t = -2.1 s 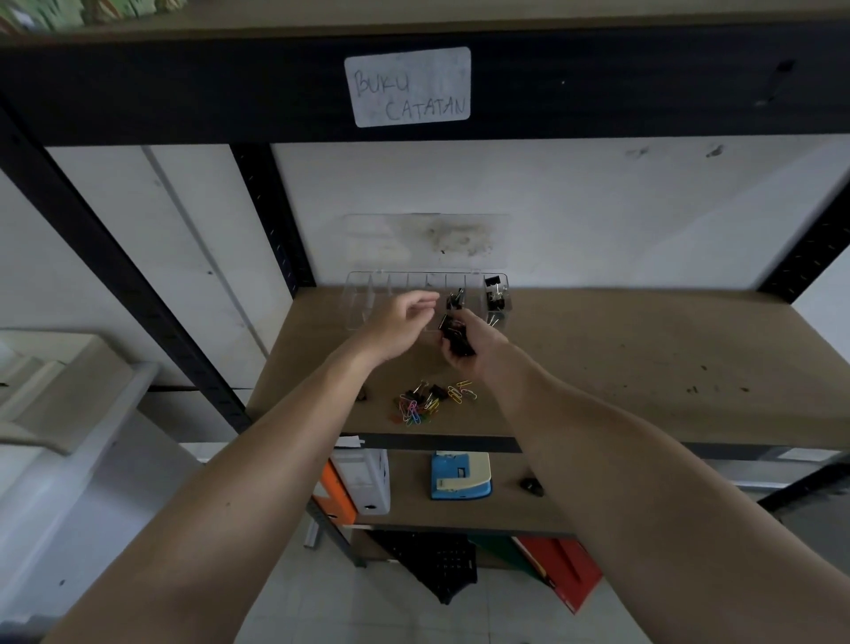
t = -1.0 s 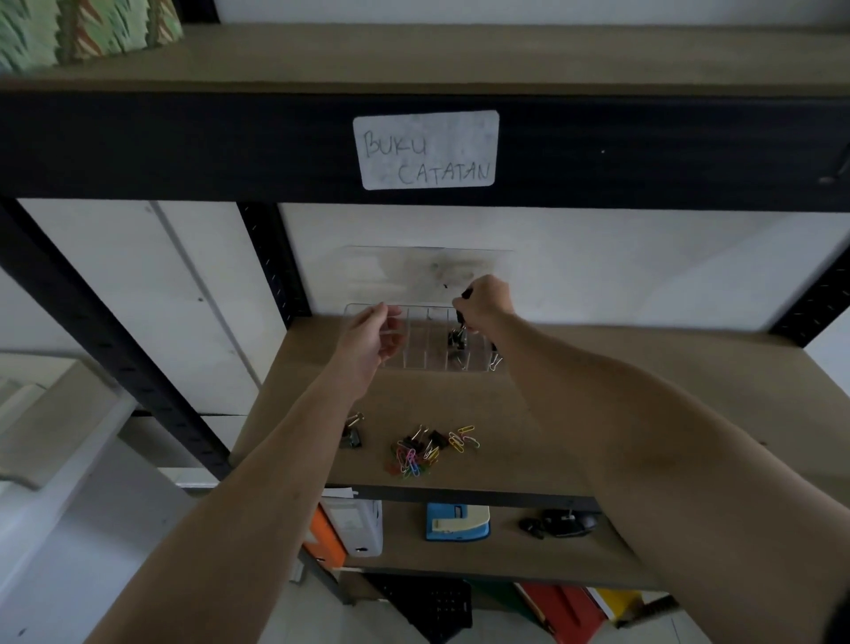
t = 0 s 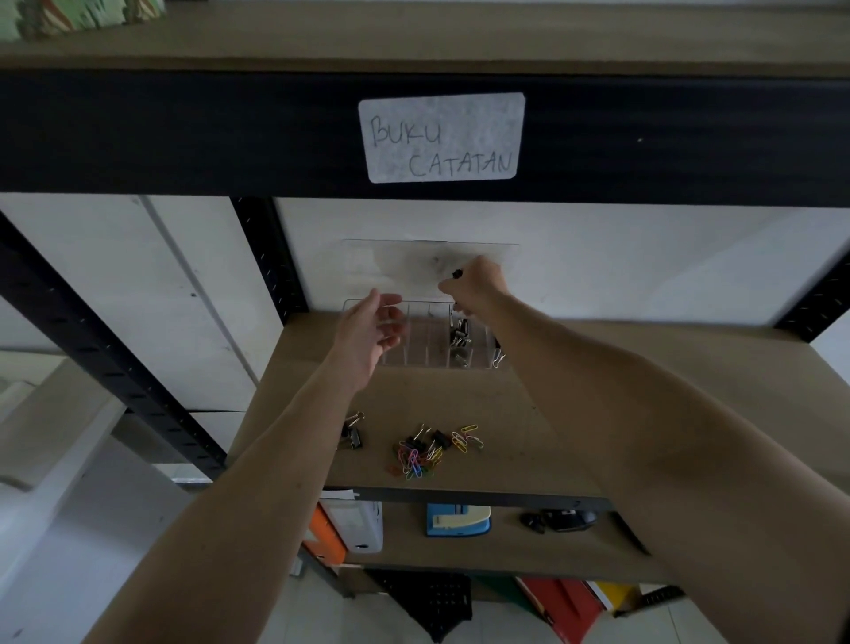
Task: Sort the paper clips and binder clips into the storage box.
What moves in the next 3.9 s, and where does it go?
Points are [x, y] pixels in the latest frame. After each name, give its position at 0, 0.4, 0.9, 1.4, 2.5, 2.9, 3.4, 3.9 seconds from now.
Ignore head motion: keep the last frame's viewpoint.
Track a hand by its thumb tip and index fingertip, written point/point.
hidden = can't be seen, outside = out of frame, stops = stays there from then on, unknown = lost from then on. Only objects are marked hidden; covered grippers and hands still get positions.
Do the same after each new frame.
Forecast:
first bunch of black binder clips: [458, 275] [416, 292] [413, 286] [417, 290] [415, 345] stops
second bunch of black binder clips: [352, 432] [352, 432] [352, 432] [352, 432] [352, 432] [352, 432] [366, 408] [351, 357]
left hand: [379, 298]/[404, 307] [367, 299]/[392, 311] [358, 299]/[385, 311] [363, 301]/[388, 312] [357, 317]/[377, 325] [314, 332]/[340, 335] [308, 336]/[341, 339] [350, 339]/[377, 333]
right hand: [444, 288]/[458, 288] [401, 299]/[412, 304] [414, 288]/[406, 299] [419, 303]/[416, 303] [417, 297]/[410, 308] [375, 414]/[375, 383] [376, 430]/[355, 392] [356, 370]/[352, 359]

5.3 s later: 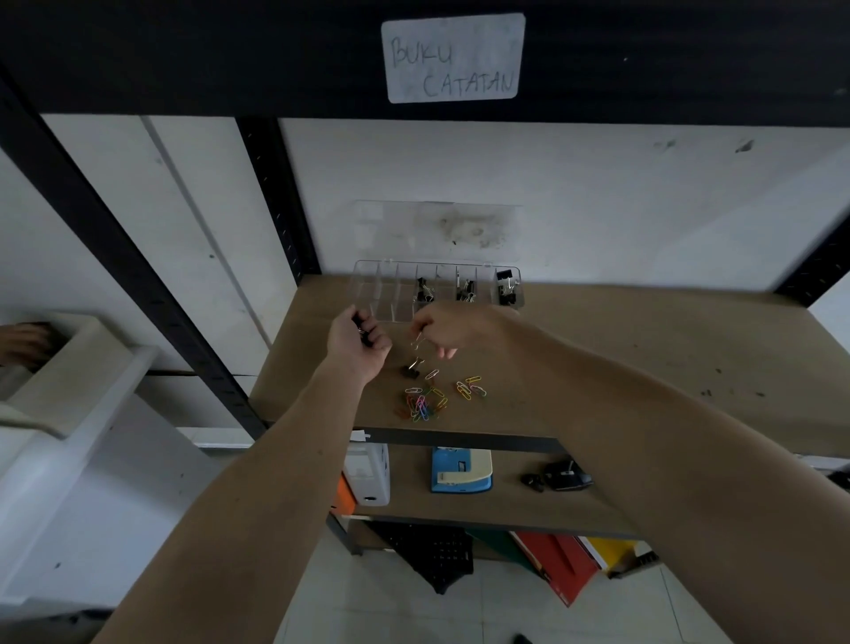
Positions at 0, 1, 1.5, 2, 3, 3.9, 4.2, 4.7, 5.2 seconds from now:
second bunch of black binder clips: [361, 329] [383, 305] [421, 267] [424, 260] [427, 283] stops
bunch of colored paper clips: [433, 398] [433, 398] [433, 398] [433, 398] [433, 398] [433, 398] [433, 398] [467, 383] [466, 375]
left hand: [358, 312]/[366, 319] [379, 282]/[394, 274] [418, 235]/[423, 253] [428, 257]/[434, 251] [413, 237]/[430, 243] [427, 275]/[434, 268] [455, 309]/[459, 313] [484, 402]/[470, 360] [462, 374]/[468, 372]
right hand: [427, 332]/[412, 339] [379, 293]/[381, 296] [466, 273]/[460, 270] [468, 258]/[457, 261] [469, 263]/[454, 270] [465, 274]/[453, 284] [472, 268]/[460, 283] [497, 298]/[482, 313] [487, 299]/[473, 318]

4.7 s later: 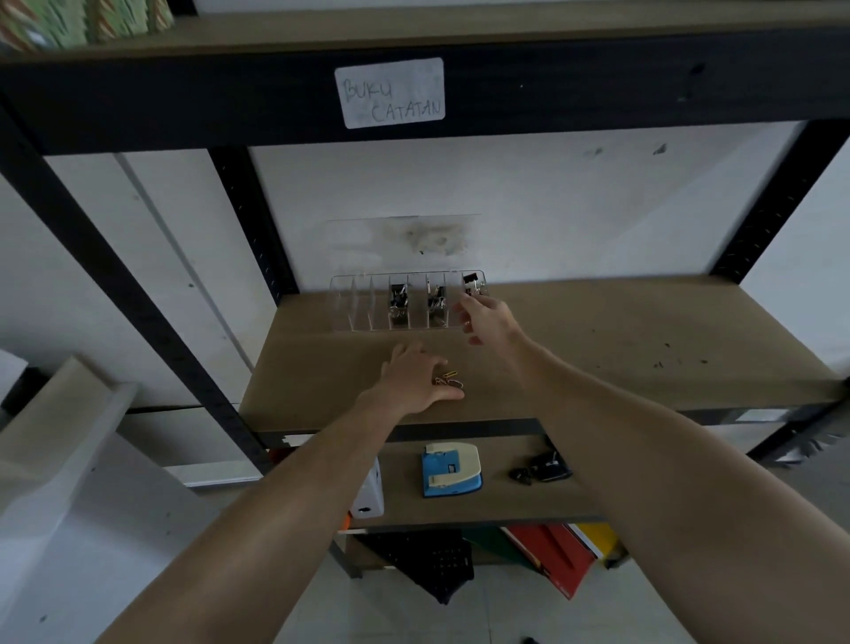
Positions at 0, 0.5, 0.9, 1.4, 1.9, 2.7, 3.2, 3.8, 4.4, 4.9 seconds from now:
bunch of colored paper clips: [445, 378] [444, 372] [438, 371] [436, 370] [434, 369] [445, 365] [428, 333] [456, 331] stops
left hand: [462, 393]/[446, 357] [439, 370]/[444, 368] [438, 377]/[430, 348] [461, 357]/[446, 334] [418, 404]/[431, 346] [444, 371]/[449, 359] [433, 335]/[431, 329] [454, 318]/[468, 313] [429, 329]/[432, 332] [395, 409]/[410, 353]
right hand: [464, 297]/[451, 312] [455, 299]/[445, 318] [453, 295]/[442, 310] [456, 290]/[444, 308] [456, 287]/[445, 307] [461, 306]/[447, 325] [458, 313]/[442, 330] [457, 323]/[435, 319] [451, 314]/[459, 324] [449, 311]/[455, 322]

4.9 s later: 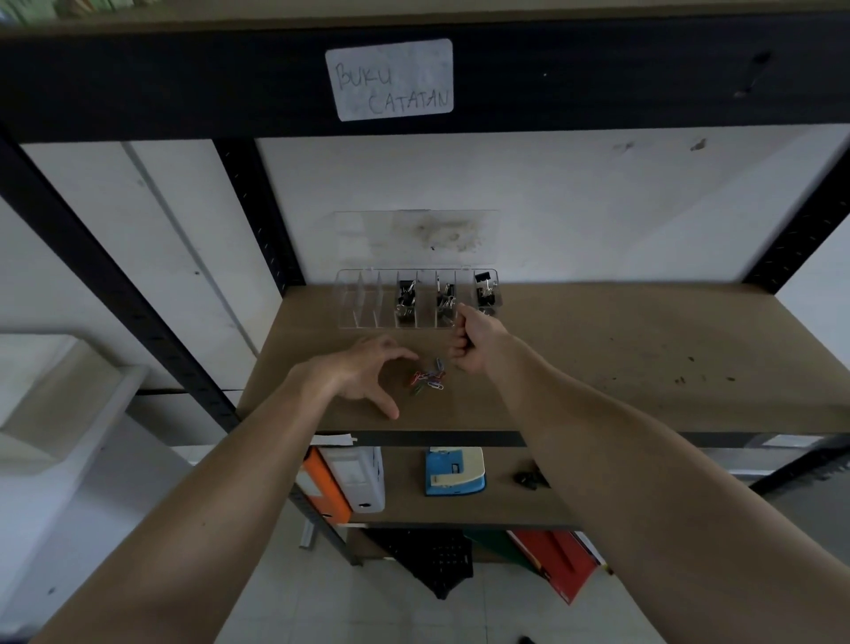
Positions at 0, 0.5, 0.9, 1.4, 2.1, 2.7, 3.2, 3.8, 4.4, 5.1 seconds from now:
bunch of colored paper clips: [465, 340] [472, 344] [478, 342] [479, 343] [471, 344] [471, 337] [481, 340] [491, 344] stops
left hand: [397, 413]/[416, 354] [448, 359]/[437, 351] [461, 364]/[472, 333] [448, 380]/[447, 340] [441, 341]/[446, 342] [462, 328]/[480, 332] [455, 315]/[462, 313] [447, 377]/[454, 350] [461, 373]/[465, 368] [444, 371]/[452, 369]
right hand: [458, 312]/[464, 324] [466, 316]/[468, 328] [468, 311]/[470, 325] [468, 313]/[471, 330] [466, 319]/[461, 334] [471, 319]/[457, 315] [474, 329]/[476, 326] [484, 332]/[488, 331] stops

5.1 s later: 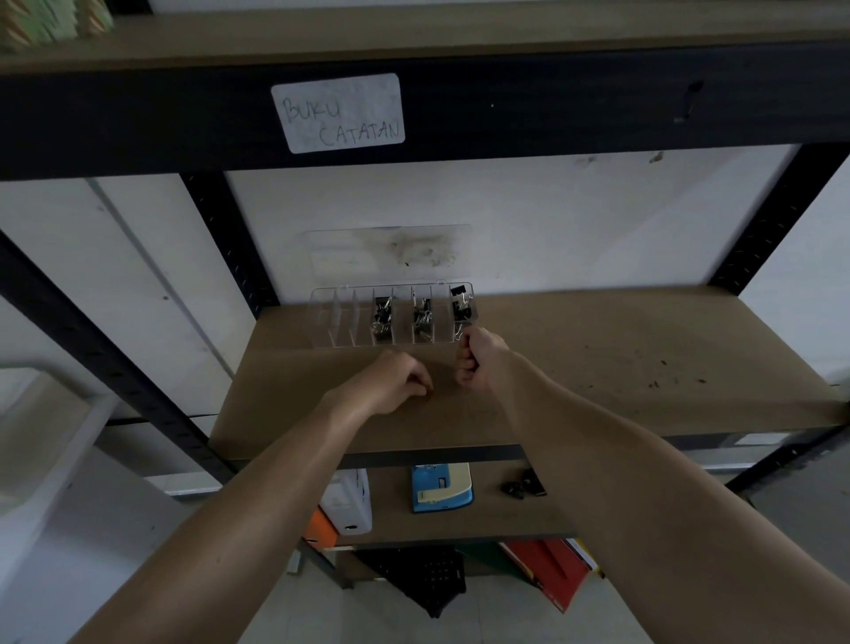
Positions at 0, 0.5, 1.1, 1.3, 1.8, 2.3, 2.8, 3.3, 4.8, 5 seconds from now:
bunch of colored paper clips: [470, 360] [471, 360] [451, 353] [455, 351] [437, 328] [397, 313] [360, 300] [325, 287] [343, 323] [343, 323]
left hand: [423, 388]/[431, 385] [424, 395]/[434, 387] [449, 337]/[453, 336] [449, 342]/[453, 338] [390, 285]/[397, 288] [309, 259]/[323, 265] [299, 262]/[318, 271] [298, 268]/[319, 277] [281, 267]/[311, 277] [284, 263]/[300, 269]
right hand: [464, 345]/[467, 345] [466, 349]/[466, 346] [450, 333]/[432, 334] [453, 334]/[436, 332] [426, 323]/[429, 317] [338, 252]/[335, 277] [321, 251]/[318, 281] [329, 252]/[321, 281] [337, 269]/[322, 262] [348, 250]/[341, 257]

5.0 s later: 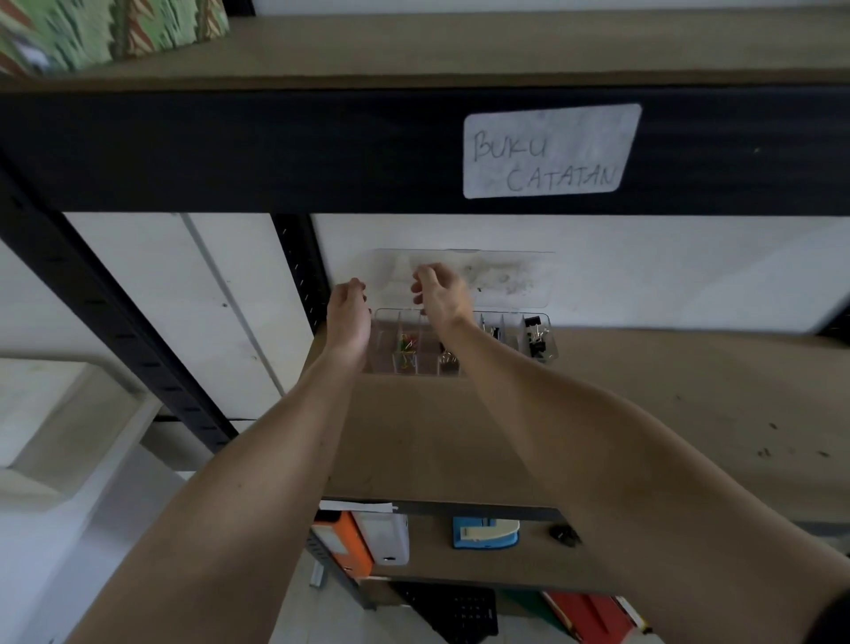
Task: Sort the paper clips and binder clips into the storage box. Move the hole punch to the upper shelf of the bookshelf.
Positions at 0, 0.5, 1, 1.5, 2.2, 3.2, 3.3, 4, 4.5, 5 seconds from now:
clear plastic compartment storage box: [460, 340] [454, 342] [455, 342] [457, 342] [411, 344] [391, 331] [392, 331] [397, 340] [397, 340] hidden
left hand: [353, 282]/[367, 288] [369, 253]/[355, 248] [374, 280]/[386, 290] [461, 357]/[456, 332] [408, 347]/[401, 338] [392, 328]/[387, 314] [398, 326]/[392, 318] [508, 490]/[504, 518] [490, 550]/[485, 544] [473, 522]/[459, 529]
right hand: [421, 273]/[412, 279] [534, 293]/[562, 271] [562, 293]/[543, 305] [519, 340]/[520, 329] [469, 342]/[468, 340] [444, 324]/[452, 313] [455, 327]/[462, 313] [522, 516]/[528, 537] [519, 554]/[526, 556] [497, 509]/[507, 488]

